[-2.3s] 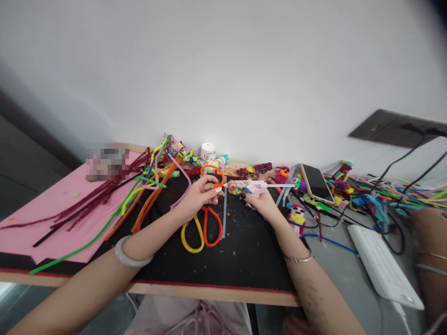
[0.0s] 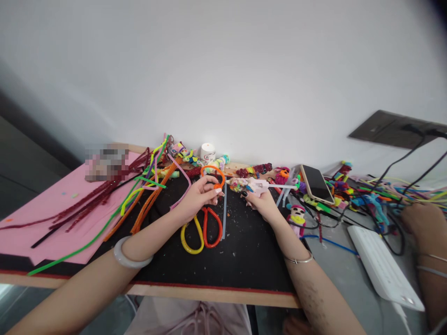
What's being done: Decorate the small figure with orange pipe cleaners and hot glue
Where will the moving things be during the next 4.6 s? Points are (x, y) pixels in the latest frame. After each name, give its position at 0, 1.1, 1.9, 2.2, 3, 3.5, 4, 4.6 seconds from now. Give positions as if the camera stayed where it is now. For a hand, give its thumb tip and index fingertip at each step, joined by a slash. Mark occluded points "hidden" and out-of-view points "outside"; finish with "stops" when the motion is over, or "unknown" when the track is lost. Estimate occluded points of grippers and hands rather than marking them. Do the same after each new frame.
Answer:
orange pipe cleaner: (217, 171) (216, 171) (216, 171) (216, 171) (216, 171) (217, 171) (217, 171) (237, 190)
left hand: (221, 191)/(219, 184) (221, 190)/(218, 184) (221, 190)/(219, 184) (221, 191)/(218, 184) (221, 191)/(219, 184) (220, 190)/(218, 184) (216, 185)/(213, 178) (230, 213)/(229, 206)
right hand: (244, 194)/(248, 197) (244, 193)/(248, 197) (244, 193)/(248, 196) (244, 193)/(248, 197) (245, 192)/(247, 194) (249, 189)/(248, 185) (246, 195)/(247, 184) (239, 198)/(237, 197)

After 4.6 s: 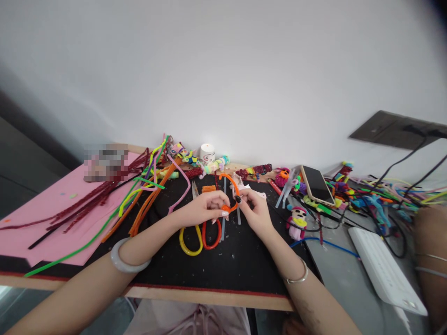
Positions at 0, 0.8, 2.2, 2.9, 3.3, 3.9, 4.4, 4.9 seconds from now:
orange pipe cleaner: (236, 191) (245, 195) (244, 198) stops
left hand: (229, 214)/(229, 207) (226, 202)/(225, 197) (226, 203)/(228, 196) stops
right hand: (239, 199)/(237, 198) (242, 198)/(242, 202) (237, 201)/(239, 208) (238, 202)/(240, 209) (237, 202)/(238, 209) (237, 203)/(237, 209) (236, 204)/(236, 210) (235, 205)/(234, 211)

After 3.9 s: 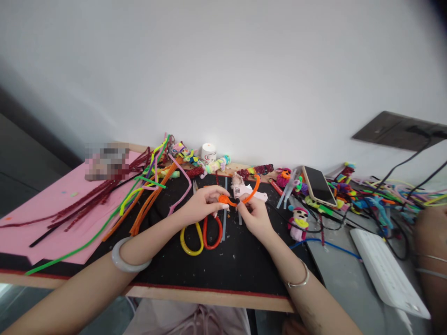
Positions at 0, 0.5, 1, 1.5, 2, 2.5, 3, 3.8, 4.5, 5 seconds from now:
left hand: (228, 207)/(229, 198) (228, 207)/(229, 197) (229, 206)/(229, 197) (228, 206)/(229, 197) (228, 202)/(228, 195) (227, 203)/(226, 194) stops
right hand: (238, 203)/(238, 209) (237, 204)/(237, 210) (236, 205)/(235, 211) (237, 205)/(236, 211) (241, 200)/(243, 207) (241, 198)/(242, 206) (239, 200)/(240, 207) (235, 203)/(235, 209) (233, 202)/(227, 203) (234, 201)/(227, 199)

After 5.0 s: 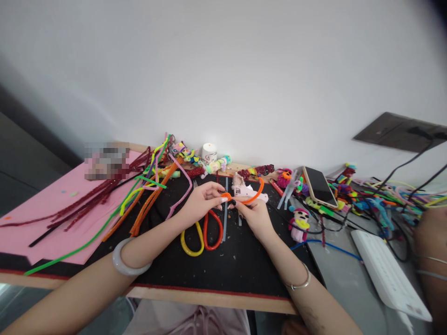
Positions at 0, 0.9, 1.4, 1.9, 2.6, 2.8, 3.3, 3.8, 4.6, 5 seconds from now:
left hand: (228, 200)/(225, 192) (228, 202)/(225, 194) (230, 204)/(226, 194) (230, 203)/(226, 194) (230, 204)/(227, 194) (230, 204)/(226, 194) (227, 196)/(227, 195) (228, 202)/(226, 211) (226, 203)/(230, 206) (227, 203)/(230, 207)

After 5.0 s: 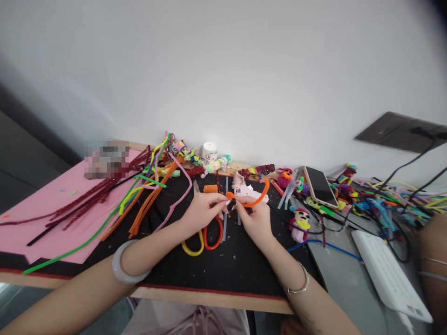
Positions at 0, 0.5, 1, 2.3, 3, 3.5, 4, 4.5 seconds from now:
orange pipe cleaner: (253, 203) (252, 203) (254, 199) (246, 196) (246, 196) (246, 196) (238, 190) (230, 184)
left hand: (227, 203)/(231, 206) (227, 203)/(229, 208) (226, 199)/(227, 195) (230, 204)/(231, 198) (231, 206)/(230, 200) (232, 211)/(231, 206) (232, 205)/(231, 200) (227, 196)/(225, 191)
right hand: (239, 201)/(232, 202) (237, 203)/(230, 202) (239, 198)/(235, 203) (239, 199)/(238, 209) (238, 198)/(239, 210) (240, 195)/(242, 211) (251, 193)/(248, 188) (251, 201)/(251, 181)

